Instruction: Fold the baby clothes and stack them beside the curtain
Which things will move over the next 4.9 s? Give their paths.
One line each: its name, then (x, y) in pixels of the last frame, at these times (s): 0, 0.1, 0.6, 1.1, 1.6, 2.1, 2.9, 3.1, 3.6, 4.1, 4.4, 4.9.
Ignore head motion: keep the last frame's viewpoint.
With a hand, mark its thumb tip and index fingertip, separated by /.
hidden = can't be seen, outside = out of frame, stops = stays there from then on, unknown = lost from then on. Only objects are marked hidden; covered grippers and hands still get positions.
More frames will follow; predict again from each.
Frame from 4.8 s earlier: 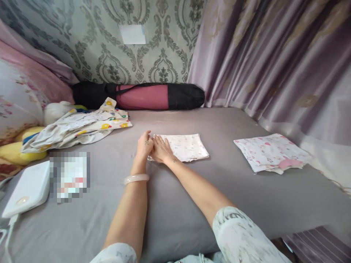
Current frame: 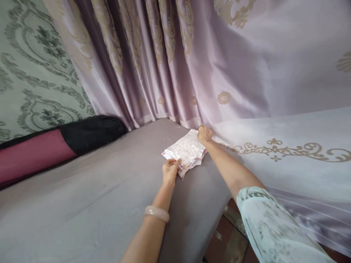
white baby shirt with cartoon print: outside outside outside outside outside outside outside outside outside outside outside (71, 172)
left hand: (183, 157)/(176, 161) (182, 158)/(174, 160) (183, 163)/(179, 157) (176, 163)/(175, 159) (79, 153)/(76, 152) (12, 177)/(11, 176) outside outside outside outside outside (45, 158)/(25, 137)
right hand: (198, 132)/(198, 129) (196, 132)/(195, 130) (192, 135)/(192, 133) (178, 147)/(178, 142) (71, 255)/(67, 255) outside (42, 237)/(58, 233) (43, 237)/(58, 234) (41, 242)/(56, 239) (45, 241)/(57, 237) (49, 229)/(60, 227) (62, 218)/(89, 183)

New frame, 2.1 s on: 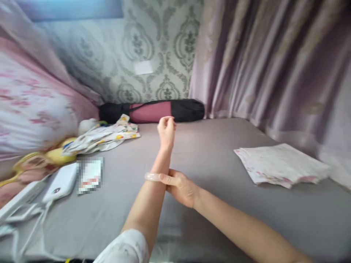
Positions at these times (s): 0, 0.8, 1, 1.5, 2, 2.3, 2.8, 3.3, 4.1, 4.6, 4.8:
white baby shirt with cartoon print: (100, 135) (100, 135) (96, 132) (103, 131) (120, 123) (151, 131) (183, 129) (185, 138) (190, 154) (187, 152) (187, 151)
left hand: (170, 120)/(171, 119) (105, 141)/(108, 140) (92, 139)/(89, 133) (96, 139)/(96, 139) (115, 109)/(116, 109) (147, 110)/(147, 105) (183, 116)/(181, 101) unknown
right hand: (160, 177)/(152, 173) (165, 155)/(165, 158) (164, 155)/(164, 159) (164, 157)/(164, 160) (166, 157)/(165, 160) (169, 153)/(169, 156) (170, 152)/(182, 142) unknown

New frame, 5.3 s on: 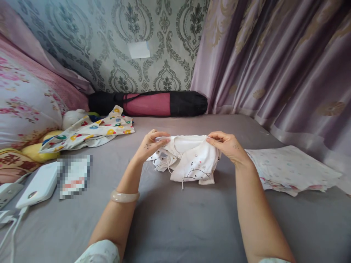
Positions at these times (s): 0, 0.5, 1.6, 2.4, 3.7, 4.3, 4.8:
white baby shirt with cartoon print: (186, 159) (185, 156) (180, 153) (180, 133) (178, 164) (177, 156) (176, 153)
left hand: (169, 140)/(170, 136) (164, 136)/(164, 136) (150, 124)/(148, 125) (150, 106)/(152, 109) (164, 136)/(163, 137) (164, 132)/(163, 133) (156, 129)/(152, 136)
right hand: (207, 139)/(207, 138) (208, 136)/(208, 135) (214, 122)/(211, 122) (222, 106)/(214, 107) (191, 138)/(192, 140) (190, 133)/(191, 134) (201, 129)/(202, 137)

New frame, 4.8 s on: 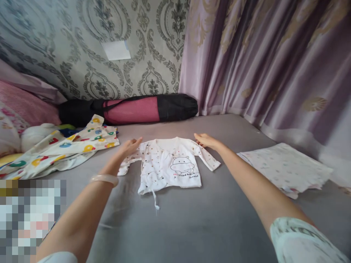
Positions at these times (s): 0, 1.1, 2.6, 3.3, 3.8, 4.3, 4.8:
left hand: (144, 139)/(140, 147) (127, 159)/(125, 157) (112, 151)/(110, 153) (111, 153)/(110, 151) (147, 152)/(147, 145) (145, 155)/(148, 153) (167, 178)/(163, 178)
right hand: (194, 135)/(195, 143) (221, 146)/(219, 143) (159, 149)/(162, 149) (164, 148)/(160, 148) (148, 153)/(154, 144) (161, 166)/(161, 164) (171, 168)/(171, 169)

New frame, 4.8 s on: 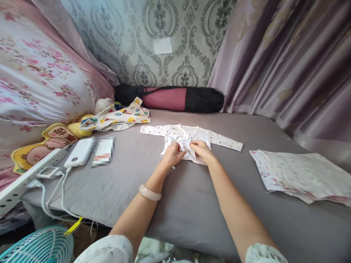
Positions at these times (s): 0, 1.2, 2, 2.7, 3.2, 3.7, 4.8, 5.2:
left hand: (185, 152)/(181, 151) (195, 170)/(194, 170) (168, 154)/(165, 149) (162, 158)/(166, 156) (179, 142)/(181, 144) (183, 143)/(181, 145) (179, 144)/(179, 142) (178, 145)/(179, 141)

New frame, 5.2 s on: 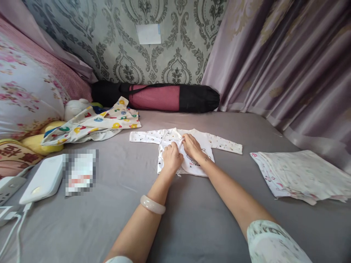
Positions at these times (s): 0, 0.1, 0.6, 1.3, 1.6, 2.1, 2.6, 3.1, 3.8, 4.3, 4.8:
left hand: (177, 153)/(177, 148) (179, 152)/(180, 146) (186, 153)/(183, 144) (166, 146)/(169, 141) (154, 146)/(156, 148) (165, 158)/(159, 162) (158, 162)/(155, 158) (178, 157)/(172, 146) (183, 145)/(178, 138) (175, 138)/(170, 131) (195, 154)/(191, 144)
right hand: (185, 141)/(182, 137) (186, 141)/(183, 137) (188, 138)/(191, 132) (171, 136)/(173, 129) (168, 137)/(171, 130) (178, 155)/(181, 144) (178, 156)/(181, 146) (195, 153)/(200, 144) (195, 142)/(199, 136) (191, 137)/(193, 131) (199, 141)/(204, 135)

